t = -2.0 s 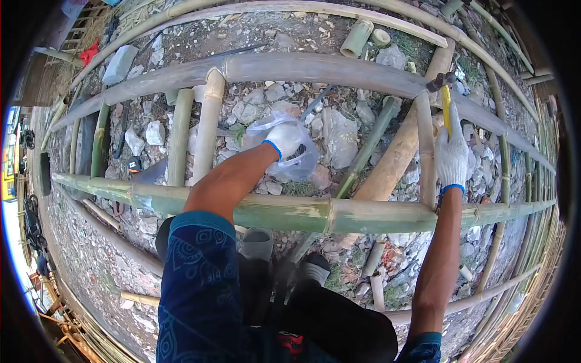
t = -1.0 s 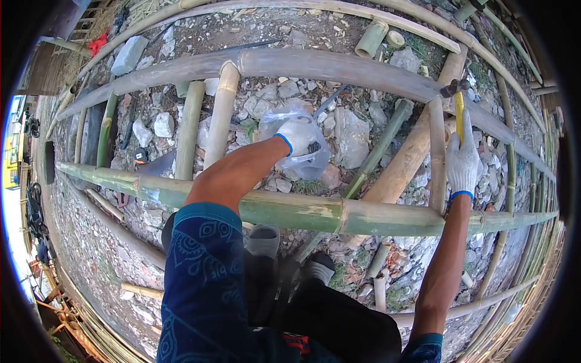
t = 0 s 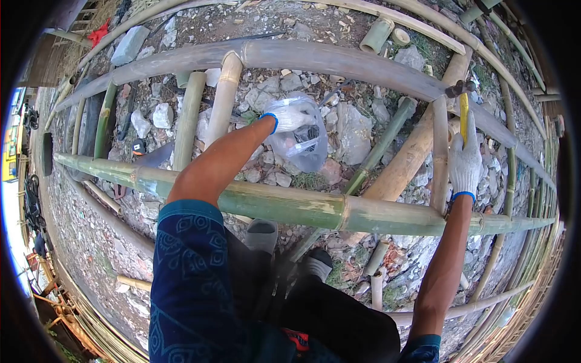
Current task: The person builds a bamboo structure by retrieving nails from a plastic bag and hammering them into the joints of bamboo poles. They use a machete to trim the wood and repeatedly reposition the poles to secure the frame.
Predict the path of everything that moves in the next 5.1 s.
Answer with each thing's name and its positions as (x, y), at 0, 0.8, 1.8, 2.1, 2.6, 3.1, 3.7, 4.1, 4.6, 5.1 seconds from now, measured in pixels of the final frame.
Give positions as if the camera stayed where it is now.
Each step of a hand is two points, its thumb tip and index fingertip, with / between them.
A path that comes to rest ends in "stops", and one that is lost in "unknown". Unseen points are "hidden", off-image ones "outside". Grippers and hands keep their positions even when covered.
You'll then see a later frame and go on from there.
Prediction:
hammer with yellow and black handle: (464, 113) (464, 112) (466, 118) (422, 131) (206, 218) (204, 228) (172, 220) (191, 233) (173, 215) (204, 222)
clear plastic bag of nails: (300, 139) (302, 140) (280, 144) stops
left hand: (312, 119)/(311, 112) (306, 125)/(307, 119) (244, 112)/(252, 101) (161, 146)/(173, 132) (191, 184)/(194, 175) (196, 184)/(201, 175) (197, 183)/(201, 174) (199, 184)/(201, 174) (190, 182)/(196, 172) (182, 183)/(184, 169)
right hand: (460, 137)/(470, 114) (460, 136)/(470, 114) (463, 135)/(472, 111) (424, 178)/(439, 120) (222, 248)/(220, 201) (229, 259)/(213, 213) (209, 258)/(181, 217) (218, 253)/(196, 215) (217, 260)/(184, 225) (226, 244)/(208, 207)

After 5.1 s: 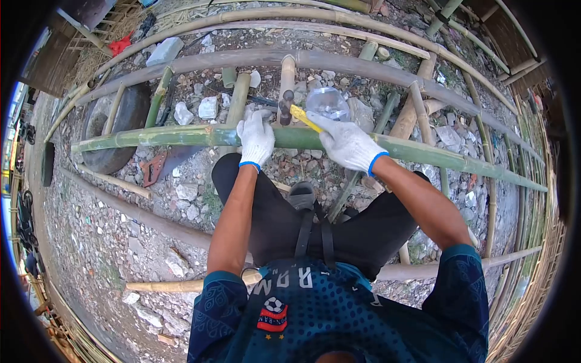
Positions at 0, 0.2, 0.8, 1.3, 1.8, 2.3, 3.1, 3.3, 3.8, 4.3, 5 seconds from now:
hammer with yellow and black handle: (308, 122) (323, 75) (313, 86) (308, 112) (385, 87) (422, 95) (417, 100) (414, 97) (415, 94) (397, 97) (323, 49)
clear plastic bag of nails: (328, 105) (328, 105) (328, 105) (328, 105) (328, 105) (334, 116) (323, 128) (321, 127) (329, 120) stops
left hand: (264, 126)/(267, 116) (265, 125)/(268, 114) (265, 125)/(268, 113) (264, 121)/(267, 110) (275, 127)/(281, 124) (339, 112)/(334, 116) (331, 118)/(326, 117) (331, 118)/(326, 117) (336, 102)/(333, 98) (281, 49)/(278, 47) (289, 48)/(287, 46)
right hand: (323, 133)/(311, 112) (334, 101)/(337, 64) (327, 115)/(321, 88) (320, 134)/(316, 105) (386, 92)/(383, 79) (420, 96)/(417, 97) (418, 99)/(415, 100) (414, 96)/(410, 96) (416, 93)/(412, 92) (391, 105)/(402, 91) (328, 63)/(331, 44)

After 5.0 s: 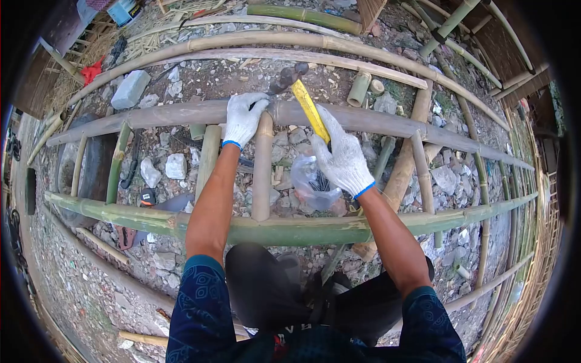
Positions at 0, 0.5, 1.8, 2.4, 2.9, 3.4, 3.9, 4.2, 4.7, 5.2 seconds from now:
hammer with yellow and black handle: (311, 115) (306, 120) (290, 89) (296, 86) (284, 91) (396, 145) (475, 269) (464, 324) (241, 341) (98, 292)
clear plastic bag of nails: (314, 183) (314, 183) (314, 183) (314, 183) (314, 183) (314, 183) (341, 174) (339, 155) (46, 294) hidden
left hand: (264, 102)/(262, 98) (263, 103)/(261, 100) (259, 106)/(259, 99) (251, 107)/(251, 100) (250, 105)/(249, 98) (310, 135)/(299, 111) (338, 163)/(334, 161) (281, 161)/(286, 150) unknown
right hand: (317, 138)/(323, 106) (311, 143)/(316, 113) (298, 117)/(303, 83) (295, 124)/(297, 89) (296, 129)/(293, 99) (406, 165)/(406, 150) (471, 288)/(464, 292) (452, 345)/(452, 338) outside (90, 306)/(116, 314)

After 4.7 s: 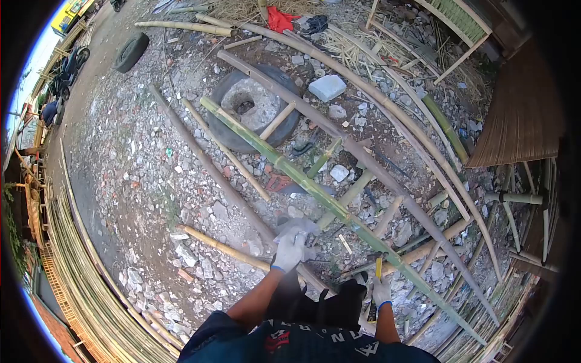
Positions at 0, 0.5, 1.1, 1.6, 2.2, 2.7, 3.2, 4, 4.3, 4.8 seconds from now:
hammer with yellow and black handle: (379, 270) (330, 239) (315, 201) (284, 192) (201, 164) (228, 108) (212, 125) (210, 116) (210, 122) (238, 146)
clear plastic bag of nails: (298, 232) (207, 190) (208, 124) (174, 122) (144, 66) (231, 27) (265, 45) (260, 64) stops
left hand: (300, 234)/(303, 235) (195, 192)/(201, 193) (180, 121)/(185, 124) (155, 112)/(159, 114) (142, 51)/(144, 55) (219, 14)/(219, 18) (272, 34)/(272, 40) (252, 63)/(250, 65) stops
right hand: (375, 278)/(373, 281) (324, 244)/(331, 250) (308, 202)/(312, 213) (275, 190)/(275, 202) (191, 160)/(188, 169) (221, 98)/(216, 104) (215, 110)/(210, 115) (217, 106)/(215, 111) (214, 113)/(213, 115) (236, 144)/(235, 138)

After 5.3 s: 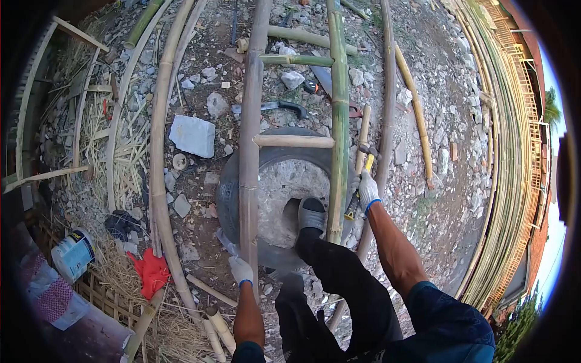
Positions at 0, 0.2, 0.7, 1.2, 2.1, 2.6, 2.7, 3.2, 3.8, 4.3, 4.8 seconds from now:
hammer with yellow and black handle: (368, 166) (359, 163) (359, 135) (352, 141) (346, 191) (346, 186) stops
clear plastic bag of nails: (226, 242) (220, 248) (184, 226) (281, 149) (279, 184) (281, 167) (285, 171) (283, 173) (284, 172) (281, 169) (283, 166)
left hand: (236, 257)/(237, 257) (215, 264)/(216, 262) (175, 233)/(173, 229) (269, 153)/(271, 147) (269, 204)/(275, 188) (277, 159)/(278, 159) (281, 158)/(284, 160) (282, 160)/(283, 154) (283, 159)/(284, 151) (282, 156)/(282, 148) (276, 152)/(275, 146)
right hand: (363, 167)/(358, 174) (354, 170)/(350, 180) (347, 147)/(348, 148) (344, 154)/(346, 154) (353, 193)/(361, 182) (295, 179)/(293, 173) (303, 179)/(303, 176) (289, 177)/(293, 170) (292, 175)/(291, 170) (285, 167)/(284, 166) (292, 159)/(293, 161)

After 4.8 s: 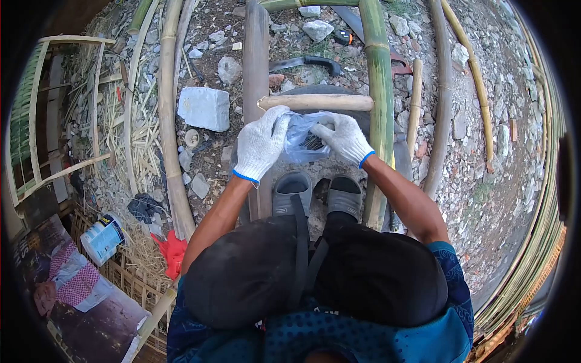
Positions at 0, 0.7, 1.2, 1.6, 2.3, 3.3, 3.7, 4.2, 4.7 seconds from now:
hammer with yellow and black handle: (393, 169) (393, 169) (393, 169) (394, 179) (434, 129) (268, 101) (275, 103) (266, 96) (287, 105)
left hand: (287, 118)/(286, 110) (274, 135)/(275, 121) (316, 157)/(316, 146) (246, 122)/(242, 118) (255, 106)/(251, 103) (254, 106)/(250, 104) (240, 110)/(234, 100) (236, 113)/(228, 105) (235, 110)/(230, 104)
right hand: (314, 128)/(319, 130) (321, 129)/(327, 141) (315, 148)/(322, 147) (403, 152)/(413, 145) (425, 142)/(432, 132) (295, 122)/(274, 94) (295, 128)/(278, 97) (291, 123)/(278, 94) (298, 128)/(287, 101)

